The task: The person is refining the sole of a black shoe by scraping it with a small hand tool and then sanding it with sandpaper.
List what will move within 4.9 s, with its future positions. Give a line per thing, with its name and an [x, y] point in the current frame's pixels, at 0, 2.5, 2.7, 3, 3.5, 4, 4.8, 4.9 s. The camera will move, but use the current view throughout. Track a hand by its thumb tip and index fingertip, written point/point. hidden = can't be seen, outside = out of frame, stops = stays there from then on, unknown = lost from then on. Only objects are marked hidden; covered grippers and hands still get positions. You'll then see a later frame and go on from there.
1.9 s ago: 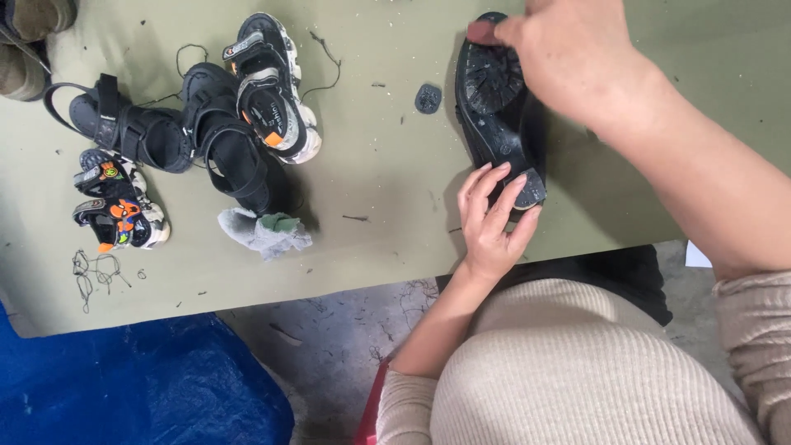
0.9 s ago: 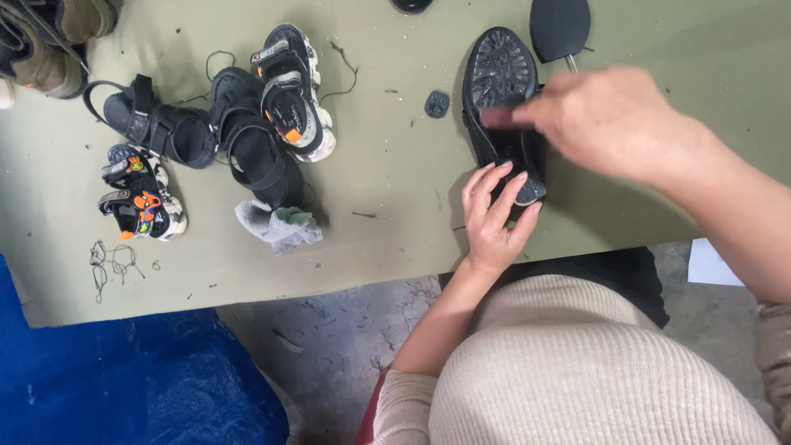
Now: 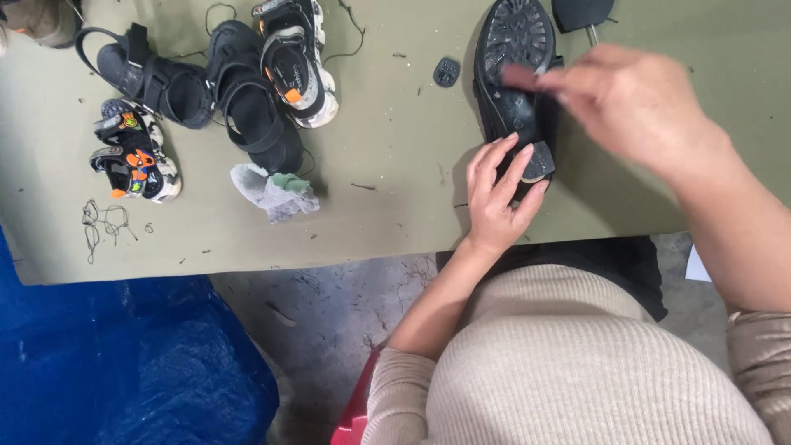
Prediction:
black heeled shoe: [515, 91] [519, 76] stops
reddish-brown sandpaper roll: [526, 79] hidden hidden [693, 39] stops
black rubber half-sole piece: [582, 10] hidden outside [515, 6] [511, 21] [511, 24] stops
wooden-handled awl: [593, 37] [593, 37] [593, 37] hidden hidden hidden [602, 62] [604, 62]
left hand: [540, 175]/[530, 150] [452, 69]/[451, 45] [455, 67]/[456, 45] [455, 68]/[456, 47] [505, 92]/[501, 62] [513, 95]/[508, 64] stops

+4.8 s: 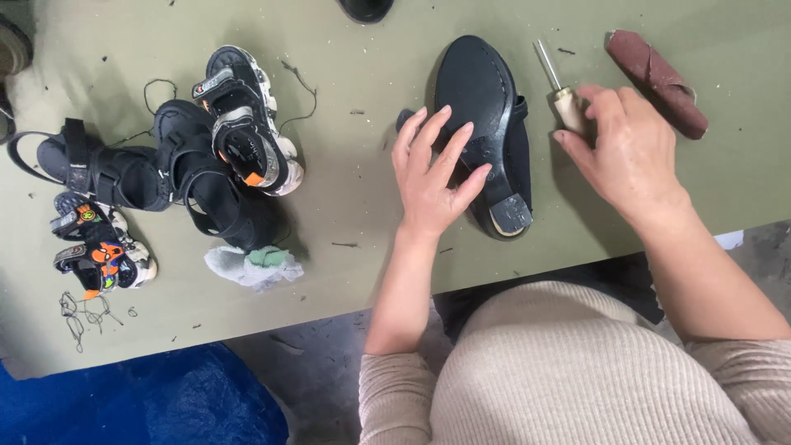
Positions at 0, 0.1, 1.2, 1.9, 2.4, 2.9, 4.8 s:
wooden-handled awl: [565, 101] [566, 99] [459, 47] [471, 45] [472, 70] [503, 101] hidden
left hand: [485, 157]/[470, 126] [483, 156]/[467, 126] [489, 156]/[457, 114] [491, 159]/[459, 117] [489, 162]/[463, 127] [473, 150]/[457, 138] [488, 150]/[461, 120]
right hand: [565, 135]/[585, 95] [573, 131]/[587, 91] [460, 17]/[468, 59] [479, 22]/[473, 69] [486, 44]/[476, 61] [497, 92]/[488, 80] unknown

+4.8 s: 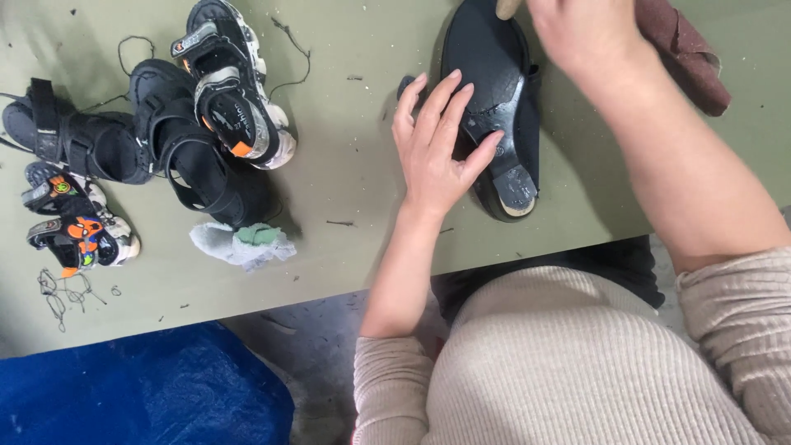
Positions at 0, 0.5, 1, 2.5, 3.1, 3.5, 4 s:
left hand: [497, 126]/[469, 91] [495, 123]/[469, 90] [499, 127]/[476, 94] [405, 104]/[414, 88] [409, 104]/[417, 88] stops

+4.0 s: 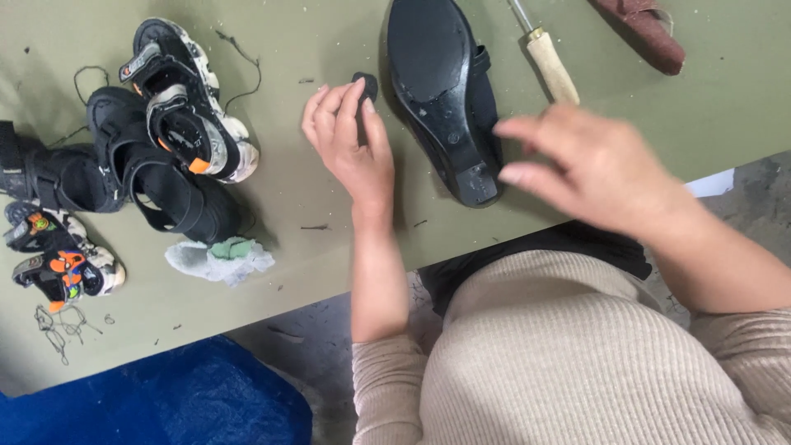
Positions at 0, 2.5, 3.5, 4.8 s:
reddish-brown sandpaper roll: [643, 27] hidden hidden [456, 100]
left hand: [356, 101]/[361, 84] [430, 114]/[422, 94] [427, 107]/[361, 66] [430, 103]/[349, 55]

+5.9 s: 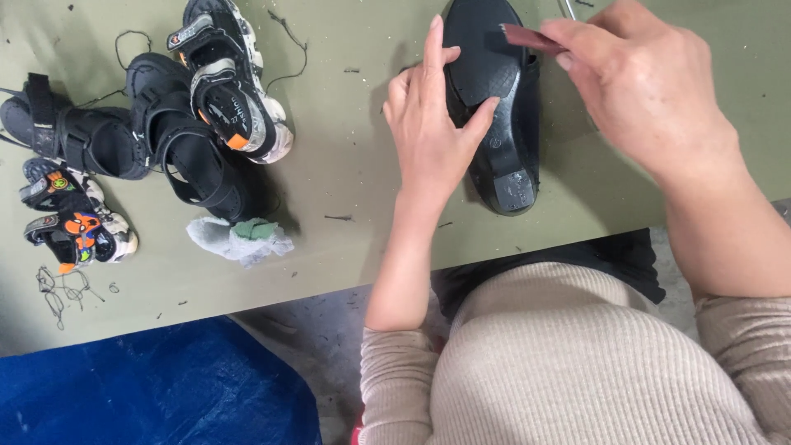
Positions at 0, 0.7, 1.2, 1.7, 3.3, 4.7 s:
reddish-brown sandpaper roll: [534, 40] [473, 115] [490, 86] [452, 47] [493, 13] [454, 8]
left hand: [492, 105]/[433, 25] [412, 77]/[402, 3] [417, 70]/outside [414, 37]/[452, 13] [486, 104]/outside [476, 91]/outside
right hand: [575, 53]/[554, 25] [475, 110]/[486, 107] [528, 84]/[491, 76] [487, 44]/[489, 54] [532, 26]/[495, 16] [495, 24]/[461, 5]

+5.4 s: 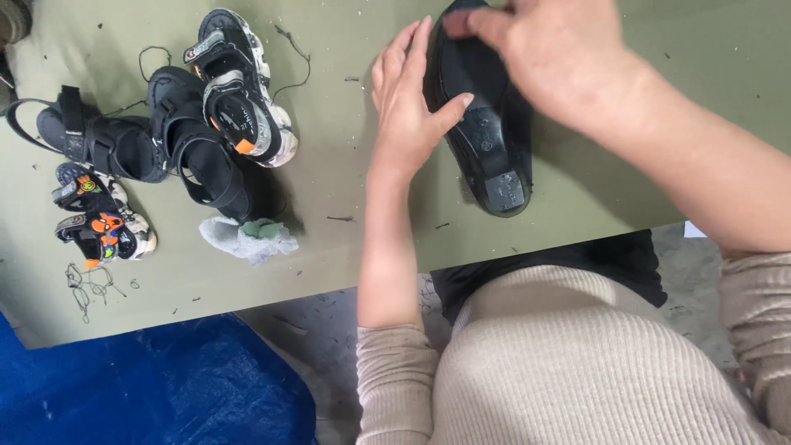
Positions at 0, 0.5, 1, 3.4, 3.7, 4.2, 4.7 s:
reddish-brown sandpaper roll: [460, 23] hidden hidden outside [499, 15] [510, 29] [513, 30]
left hand: [469, 97]/[427, 22] [475, 103]/[461, 47] [481, 107]/[463, 50] [505, 144]/[473, 92] [499, 144]/[448, 82] [473, 118]/[455, 81] [471, 110]/[459, 79]

